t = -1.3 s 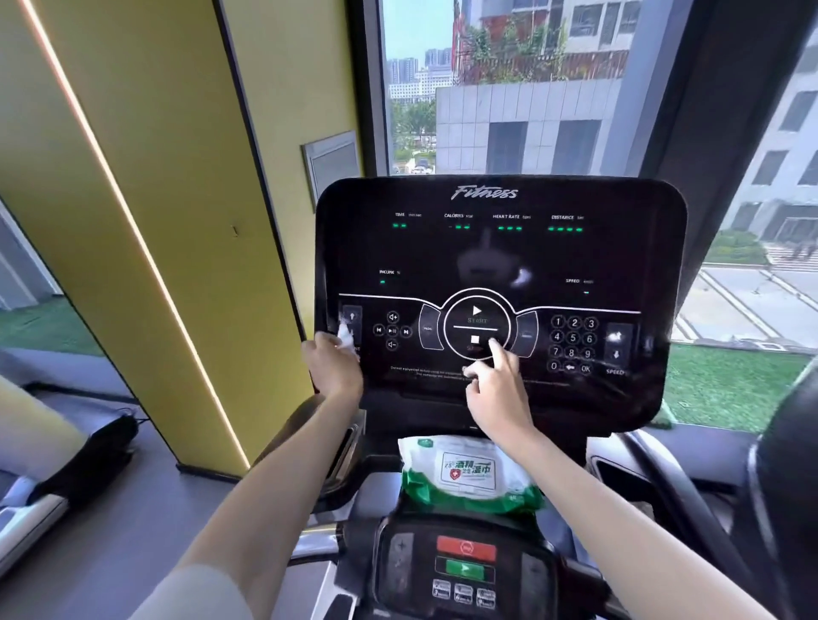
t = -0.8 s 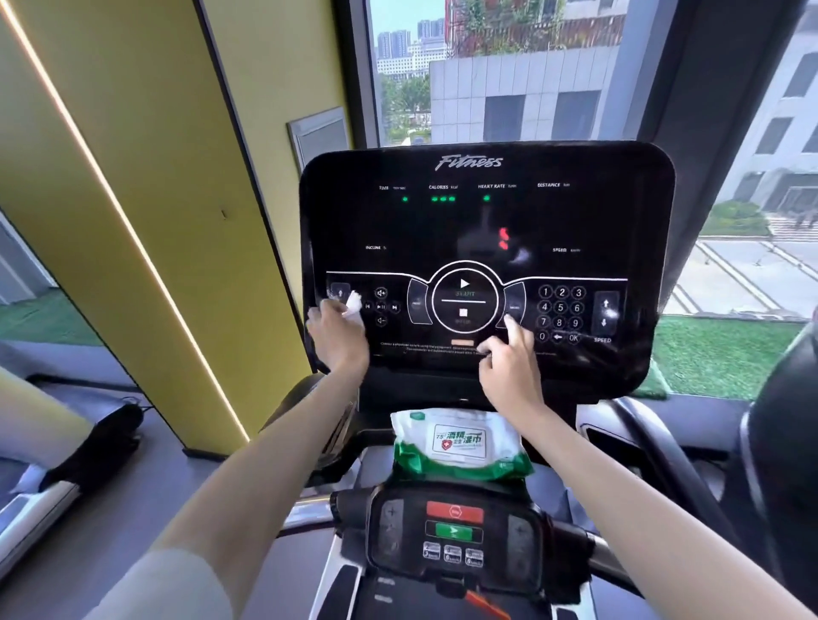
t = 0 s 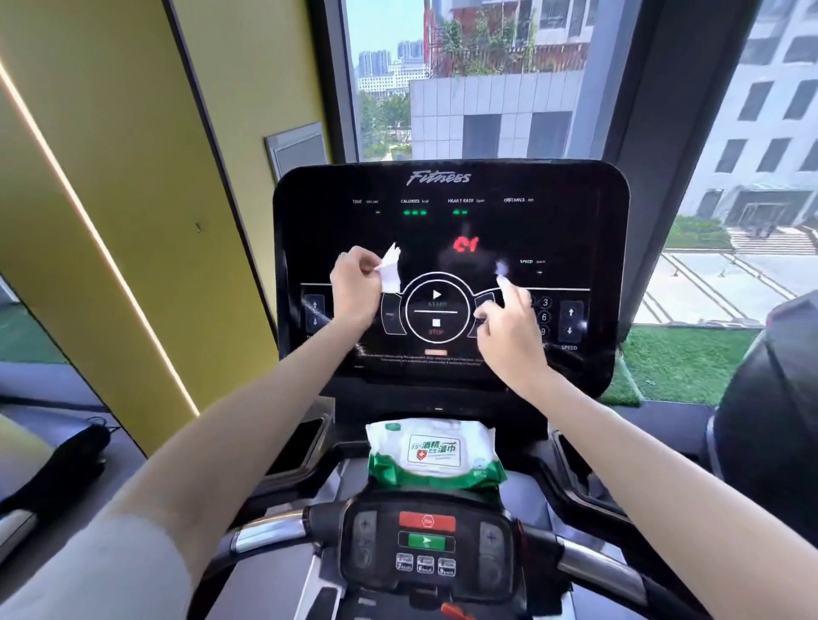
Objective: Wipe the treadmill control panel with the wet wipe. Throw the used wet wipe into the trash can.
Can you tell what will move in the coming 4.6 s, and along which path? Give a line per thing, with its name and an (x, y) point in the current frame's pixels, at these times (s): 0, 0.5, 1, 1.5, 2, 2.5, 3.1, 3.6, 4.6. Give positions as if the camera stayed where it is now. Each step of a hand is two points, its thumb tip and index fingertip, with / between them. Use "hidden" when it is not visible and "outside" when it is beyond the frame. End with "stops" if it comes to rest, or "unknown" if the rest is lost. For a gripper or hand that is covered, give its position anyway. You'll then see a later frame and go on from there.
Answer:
white wet wipe: (389, 270) (477, 355) (418, 200) (383, 204) (386, 230) (322, 223) (363, 279) (345, 334) hidden
left hand: (367, 278)/(380, 268) (454, 354)/(462, 356) (395, 230)/(407, 211) (361, 211)/(369, 199) (372, 245)/(380, 235) (315, 223)/(323, 227) (353, 287)/(364, 272) (334, 347)/(341, 320) unknown
right hand: (493, 326)/(483, 325) (517, 349)/(508, 344) (513, 330)/(504, 326) (491, 273)/(478, 272) (493, 288)/(477, 281) (502, 287)/(489, 283) (407, 280)/(401, 265) (366, 329)/(362, 333) unknown

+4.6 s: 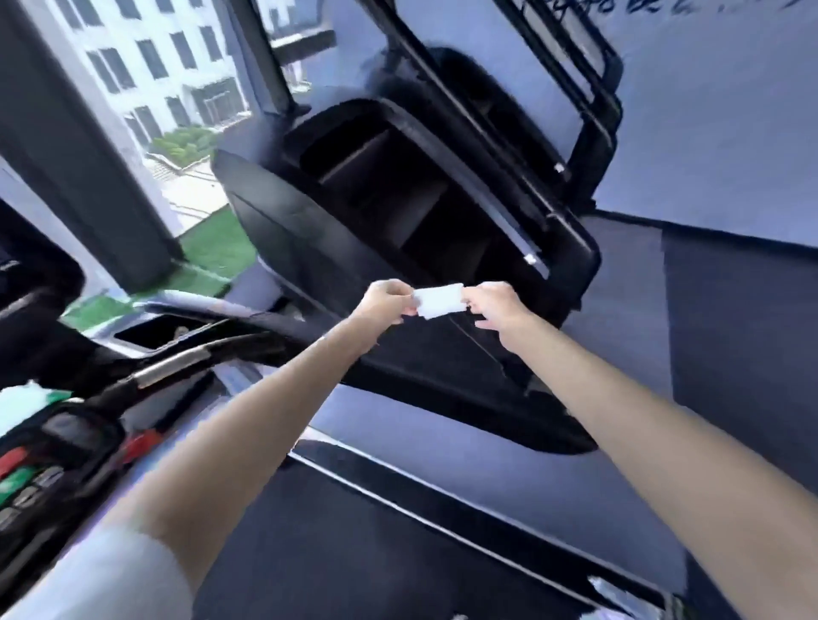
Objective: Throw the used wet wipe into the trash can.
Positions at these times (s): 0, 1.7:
white wet wipe: (440, 300) outside
left hand: (419, 306)/(416, 302) outside
right hand: (462, 298)/(464, 303) outside

